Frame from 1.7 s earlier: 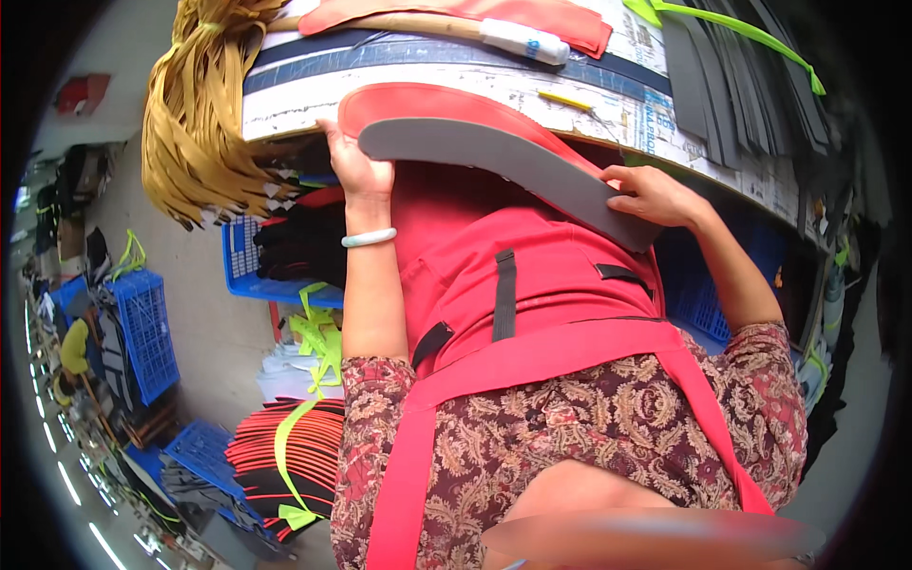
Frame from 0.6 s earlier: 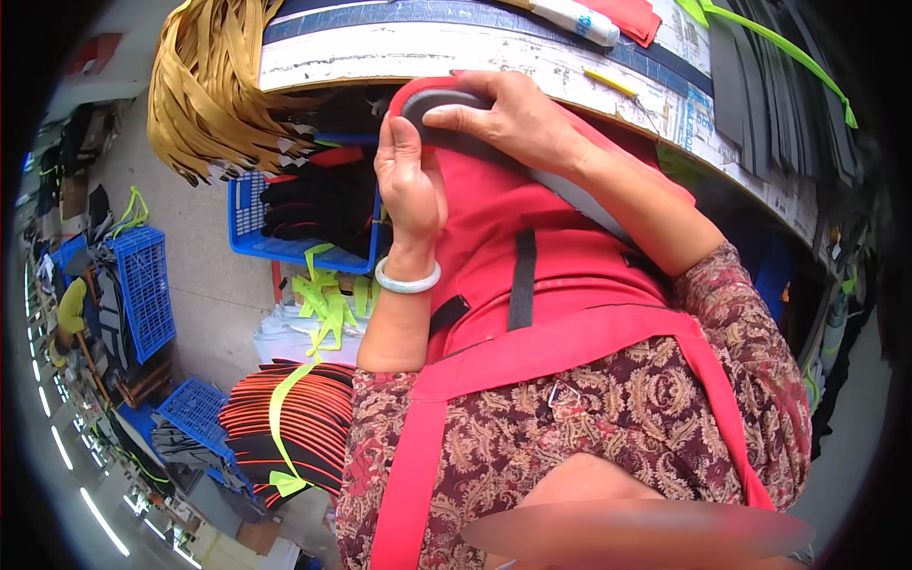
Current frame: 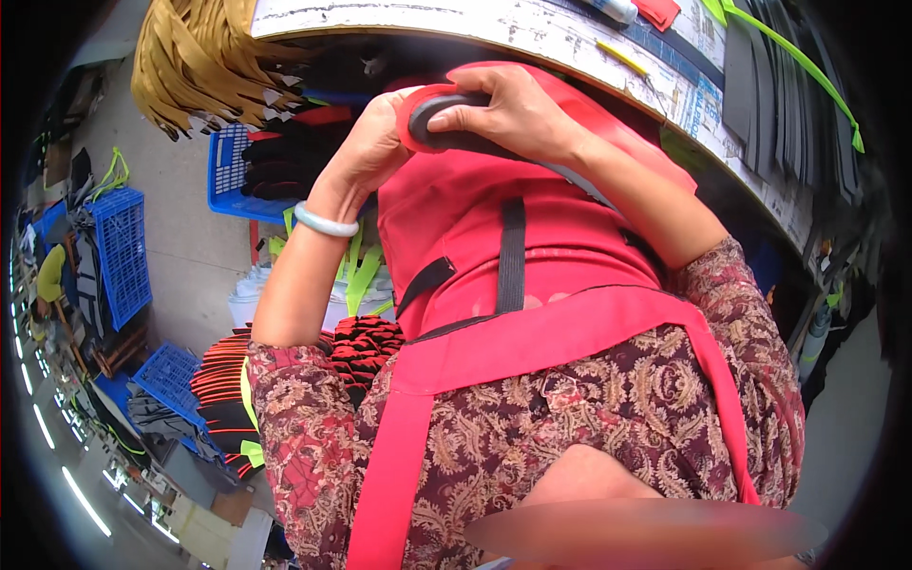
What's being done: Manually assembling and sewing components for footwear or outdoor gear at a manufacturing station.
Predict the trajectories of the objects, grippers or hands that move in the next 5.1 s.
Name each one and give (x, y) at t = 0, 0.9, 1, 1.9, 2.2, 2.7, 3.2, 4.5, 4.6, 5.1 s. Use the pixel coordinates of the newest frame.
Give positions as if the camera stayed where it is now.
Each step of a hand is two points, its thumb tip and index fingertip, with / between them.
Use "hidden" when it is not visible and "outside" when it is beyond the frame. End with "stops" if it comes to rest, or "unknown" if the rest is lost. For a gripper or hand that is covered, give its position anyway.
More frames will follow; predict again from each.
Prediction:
gray foam padding strip: (549, 167) (537, 167) (533, 170) (545, 143) (542, 150) (532, 159) (517, 157) (560, 175) (553, 174) (557, 197)
red and black fabric strap sleeve: (584, 111) (580, 113) (571, 112) (448, 64) (436, 33) (357, 66) (364, 72) (384, 84) (378, 76) (362, 89)
left hand: (435, 109)/(454, 95) (424, 118)/(445, 112) (413, 111)/(426, 112) (446, 104)/(463, 116) (436, 85)/(439, 80) (419, 40)/(451, 17) (416, 46)/(450, 35) (404, 64)/(417, 73) (411, 61)/(419, 70) (400, 73)/(430, 68)
right hand: (433, 124)/(455, 106) (437, 135)/(451, 120) (440, 128)/(442, 115) (463, 81)/(467, 65) (458, 61)/(461, 43) (438, 43)/outside (439, 48)/(419, 6) (463, 129)/(437, 111) (454, 119)/(434, 103) (488, 159)/(458, 129)

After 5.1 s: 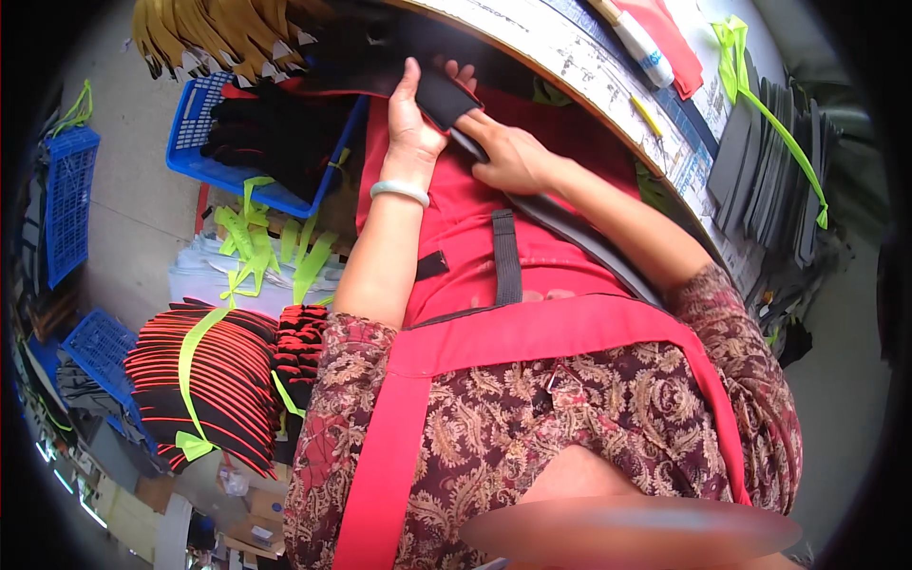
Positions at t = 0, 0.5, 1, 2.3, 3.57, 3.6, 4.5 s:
gray foam padding strip: (539, 211) (530, 187) (534, 183) (520, 165) hidden hidden (529, 187)
red and black fabric strap sleeve: (373, 64) (382, 63) (393, 67) (374, 63) (447, 75) (450, 68) (385, 60)
left hand: (415, 59)/(445, 62) (442, 70)/(456, 73) (457, 72)/(461, 61) (435, 62)/(446, 68) (665, 395)/(681, 395) (663, 346)/(681, 361) (442, 60)/(453, 65)
right hand: (480, 163)/(457, 128) (456, 131)/(437, 104) (469, 140)/(462, 129) (462, 133)/(455, 120) (482, 129)/(483, 114) (490, 129)/(493, 115) (478, 146)/(461, 123)

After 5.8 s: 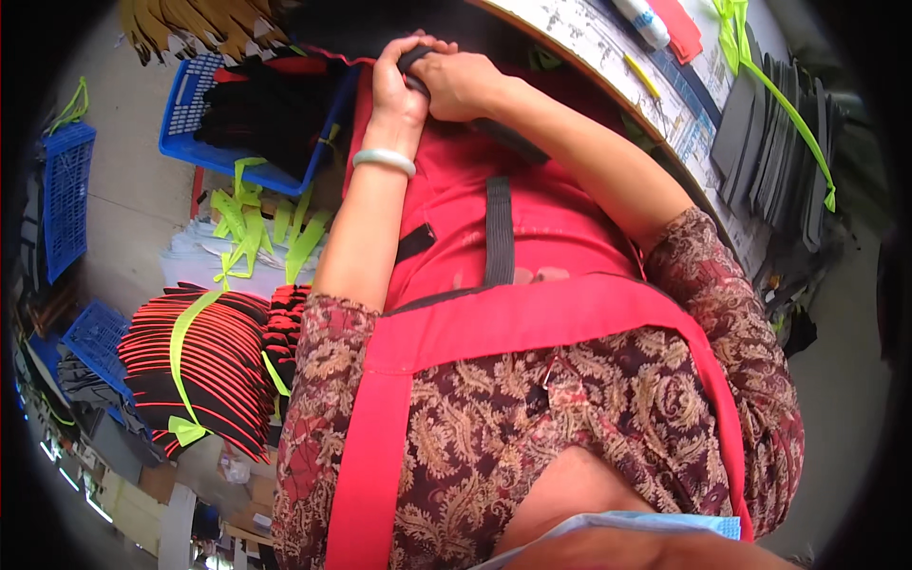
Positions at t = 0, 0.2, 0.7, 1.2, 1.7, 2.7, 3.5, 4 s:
gray foam padding strip: (496, 131) (457, 111) (502, 138) (511, 141) (454, 109) (441, 85) (438, 88) (443, 102)
red and black fabric strap sleeve: (356, 36) (370, 36) (362, 40) (371, 30) (369, 36) (384, 35) stops
left hand: (414, 38)/(421, 31) (421, 36)/(437, 41) (426, 36)/(433, 39) (424, 25)/(433, 35) (420, 34)/(423, 41) (413, 28)/(457, 38) (415, 28)/(454, 40) (431, 40)/(440, 42)
right hand: (431, 94)/(418, 81) (467, 116)/(456, 100) (440, 99)/(408, 62) (449, 98)/(434, 79) (461, 119)/(438, 86) (460, 103)/(431, 70) (460, 82)/(435, 68) (469, 104)/(460, 100)

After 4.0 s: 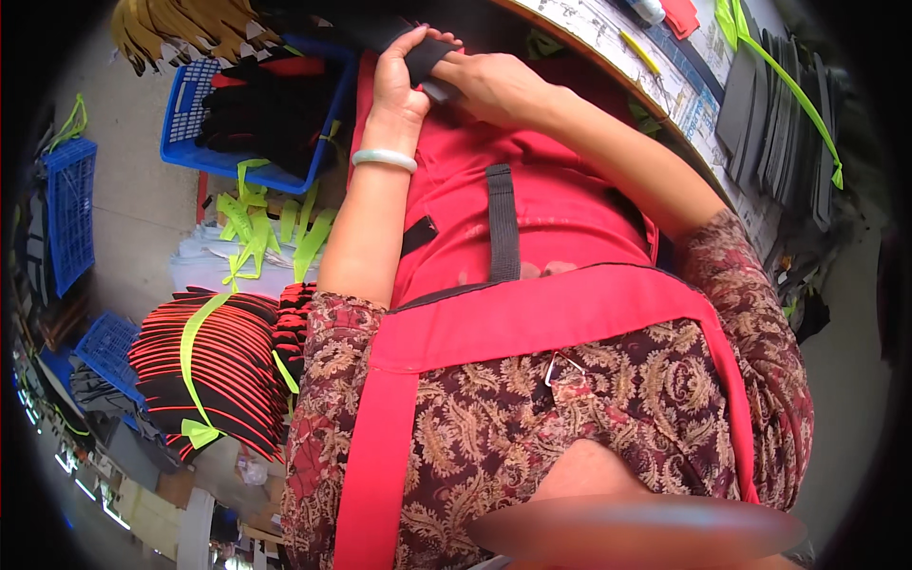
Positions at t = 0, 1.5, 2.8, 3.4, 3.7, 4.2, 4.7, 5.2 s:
red and black fabric strap sleeve: (368, 28) (473, 52) (306, 36) (324, 51) (286, 61) (321, 50) (331, 46) (372, 40)
left hand: (420, 29)/(430, 31) (527, 136)/(536, 138) (401, 38)/(423, 36) (398, 48)/(416, 45) (372, 46)/(377, 39) (387, 40)/(379, 32) (399, 38)/(389, 27) (415, 31)/(403, 20)
right hand: (464, 91)/(455, 88) (433, 5)/(410, 22) (482, 81)/(460, 50) (456, 124)/(469, 140) (488, 36)/(479, 65) (465, 52)/(464, 65) (429, 45)/(433, 43) (440, 41)/(444, 35)

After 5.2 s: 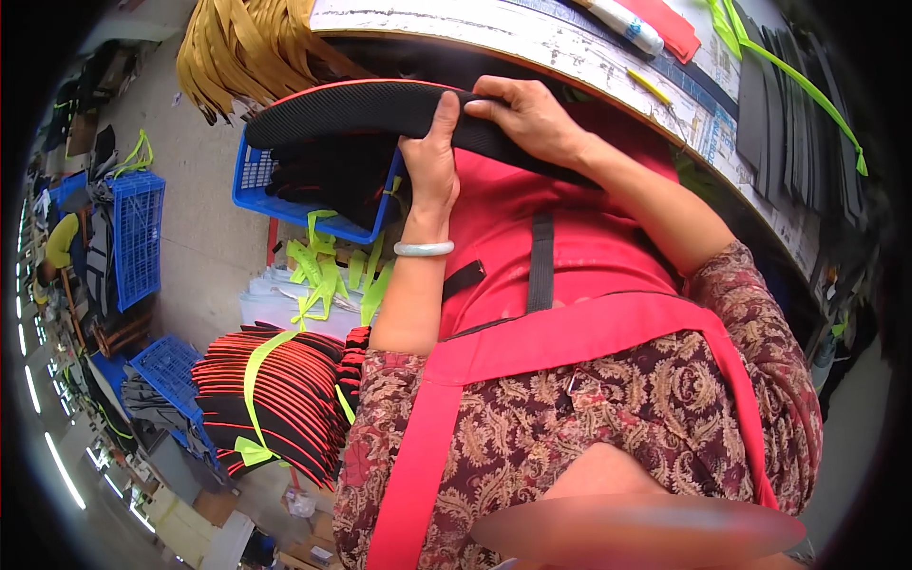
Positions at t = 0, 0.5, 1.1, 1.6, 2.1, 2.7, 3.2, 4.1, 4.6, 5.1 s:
red and black fabric strap sleeve: (416, 110) (470, 135) (520, 144) (530, 157) (495, 142) (423, 142) (408, 133) (369, 107) (398, 128) (421, 179)
left hand: (449, 100)/(439, 90) (425, 105)/(423, 98) (429, 110)/(427, 102) (408, 116)/(417, 111) (377, 103)/(389, 97) (377, 96)/(380, 95) (391, 101)/(398, 95) (415, 119)/(408, 112) (384, 91)/(393, 89) (451, 126)/(446, 117)
right hand: (471, 107)/(475, 100) (474, 104)/(480, 105) (467, 99)/(476, 102) (465, 107)/(474, 112) (514, 154)/(516, 149) (488, 175)/(503, 174) (481, 184)/(491, 173) (456, 174)/(463, 183) (462, 217)/(476, 224) (448, 32)/(441, 26)

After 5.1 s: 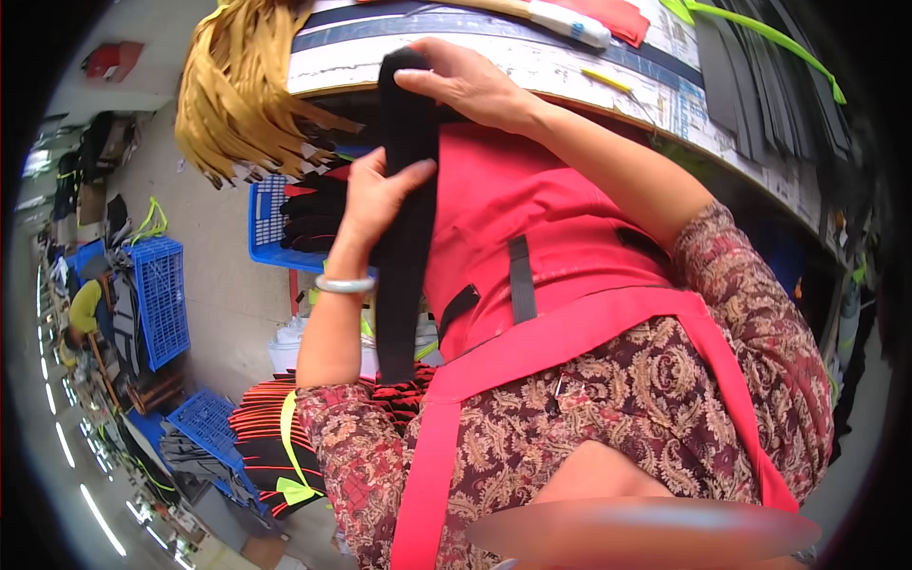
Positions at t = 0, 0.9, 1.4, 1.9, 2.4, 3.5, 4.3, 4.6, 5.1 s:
red and black fabric strap sleeve: (409, 214) (445, 260) (443, 262) (444, 267) (442, 255) (451, 267) (440, 299) (388, 298) (446, 287)
yellow-handled awl: (606, 80) (554, 121) (508, 160) (505, 180) (507, 164) (507, 167) (521, 189) (527, 201) (517, 191)
left hand: (428, 161)/(423, 153) (453, 158)/(465, 160) (450, 177)/(462, 167) (465, 193)/(474, 184) (444, 171)/(457, 161) (479, 203)/(484, 195) (510, 224)/(509, 215) (515, 230)/(513, 217) (495, 218)/(499, 208)
right hand: (405, 77)/(401, 71) (572, 73)/(576, 63) (496, 172)/(486, 164) (504, 188)/(505, 183) (501, 168)/(501, 179) (500, 169)/(517, 174) (523, 196)/(531, 189) (525, 206)/(536, 197) (510, 196)/(522, 193)

